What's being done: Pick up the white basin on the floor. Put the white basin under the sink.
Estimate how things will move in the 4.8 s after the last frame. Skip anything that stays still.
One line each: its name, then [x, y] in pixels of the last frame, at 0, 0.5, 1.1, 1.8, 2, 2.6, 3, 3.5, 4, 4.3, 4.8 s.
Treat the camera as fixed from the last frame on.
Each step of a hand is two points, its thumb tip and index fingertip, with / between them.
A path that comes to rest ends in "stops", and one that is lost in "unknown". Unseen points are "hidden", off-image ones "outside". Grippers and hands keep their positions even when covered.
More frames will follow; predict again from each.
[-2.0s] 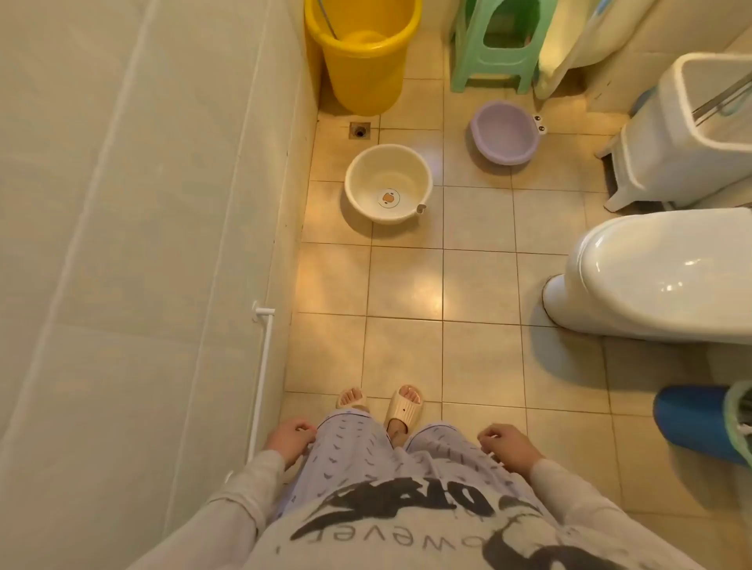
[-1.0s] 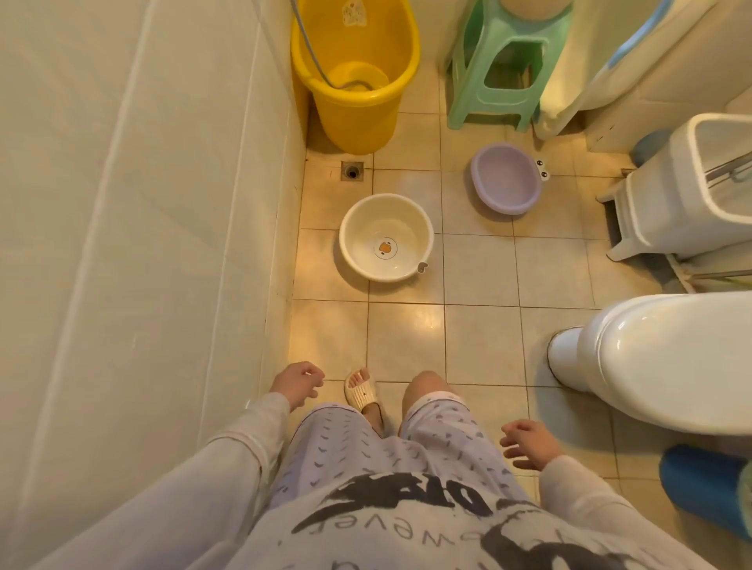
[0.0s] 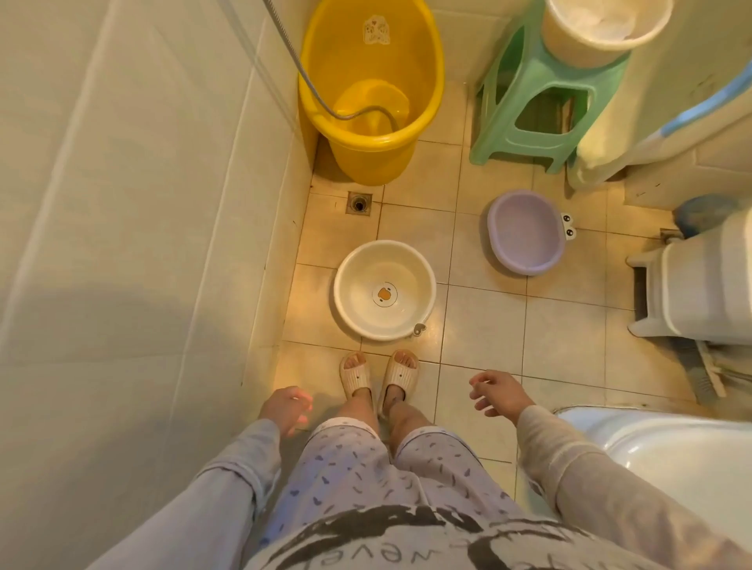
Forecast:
white basin with duck print: [384, 290] [384, 290] [386, 286] [395, 306] [408, 301] [449, 314] [477, 374] outside outside outside outside
left hand: [303, 405]/[311, 406] [329, 338]/[333, 341] [341, 304]/[331, 305] [330, 302]/[326, 306] [327, 299]/[321, 302] [348, 292]/[349, 289] [416, 287]/[420, 287] [487, 463]/[487, 469] outside outside outside
right hand: [480, 387]/[471, 386] [457, 348]/[452, 351] [422, 307]/[433, 307] [453, 335]/[456, 335] [479, 338]/[480, 335] [526, 372]/[532, 358] [512, 472]/[526, 467] outside outside outside outside

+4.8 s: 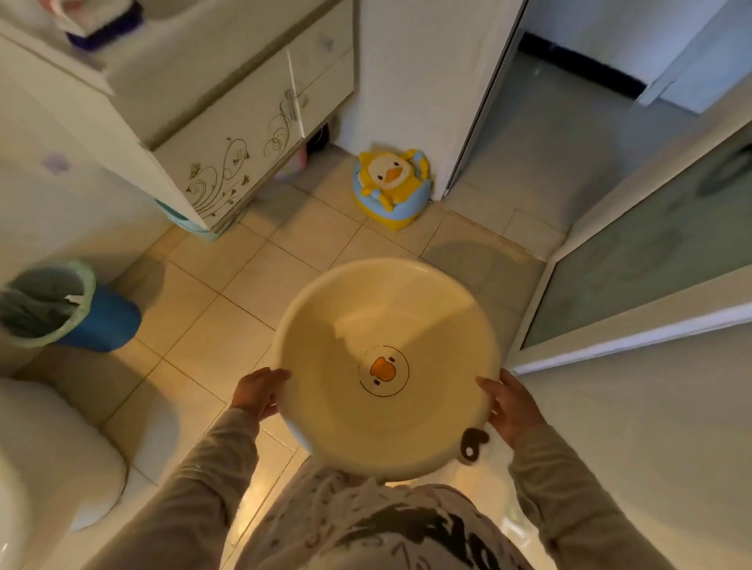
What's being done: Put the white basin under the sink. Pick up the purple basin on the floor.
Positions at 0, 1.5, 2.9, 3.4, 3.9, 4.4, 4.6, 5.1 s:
white basin with duck print: [387, 369] [360, 169] [295, 227] [277, 223] stops
left hand: [288, 375]/[286, 378] [318, 245]/[319, 243] [282, 265]/[281, 268] [259, 255]/[261, 257] [303, 261]/[307, 266] [366, 264]/[369, 257] [334, 258]/[338, 255] [373, 266]/[373, 265]
right hand: [475, 379]/[477, 364] [406, 155]/[401, 159] [323, 211]/[321, 211] [301, 206]/[299, 204] [349, 203]/[348, 207] [415, 179]/[413, 186] [413, 166]/[412, 175] [366, 149]/[368, 148]

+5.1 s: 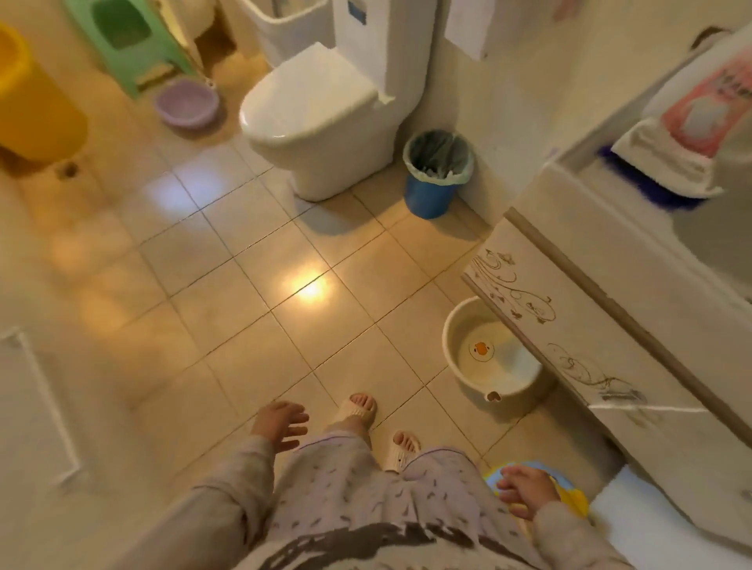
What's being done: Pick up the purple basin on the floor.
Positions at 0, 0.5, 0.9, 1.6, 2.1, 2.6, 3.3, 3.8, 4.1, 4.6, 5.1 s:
purple basin with cartoon eyes: [188, 103] [188, 103] [188, 103] [188, 103] [188, 103] [188, 103] [188, 103] [188, 103] [188, 103] [187, 101] [178, 91]
left hand: [299, 409]/[305, 411] [252, 540]/[262, 539] [186, 457]/[194, 457] [110, 305]/[120, 306] [70, 239]/[78, 240] [6, 103]/[10, 103] [28, 59]/[35, 64] [38, 25]/[43, 29] [87, 46]/[92, 49] [171, 114]/[171, 124] [157, 101]/[159, 104]
right hand: [505, 477]/[501, 479] [410, 368]/[402, 366] [367, 329]/[363, 330] [263, 213]/[263, 218] [190, 124]/[184, 123] [171, 96]/[172, 101] [145, 8]/[142, 11] [152, 9]/[151, 14] [173, 42]/[172, 47] [210, 105]/[224, 110] [200, 97]/[206, 98]

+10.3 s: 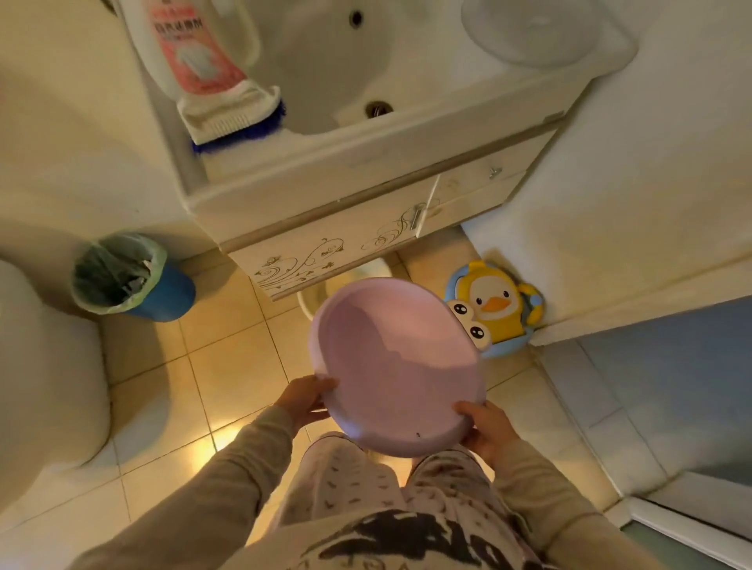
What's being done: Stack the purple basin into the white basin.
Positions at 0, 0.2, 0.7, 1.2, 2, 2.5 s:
purple basin with cartoon eyes: [397, 365] [403, 349] [428, 342] [409, 352] [345, 286] [344, 284]
left hand: [339, 384]/[338, 383] [352, 377]/[351, 375] [404, 384]/[403, 384] [383, 375]/[381, 383] [333, 319]/[324, 319] [331, 314]/[327, 315]
right hand: [450, 410]/[453, 398] [461, 380]/[459, 369] [483, 340]/[479, 332] [454, 352]/[454, 350] [374, 297]/[376, 289] [379, 294]/[384, 291]

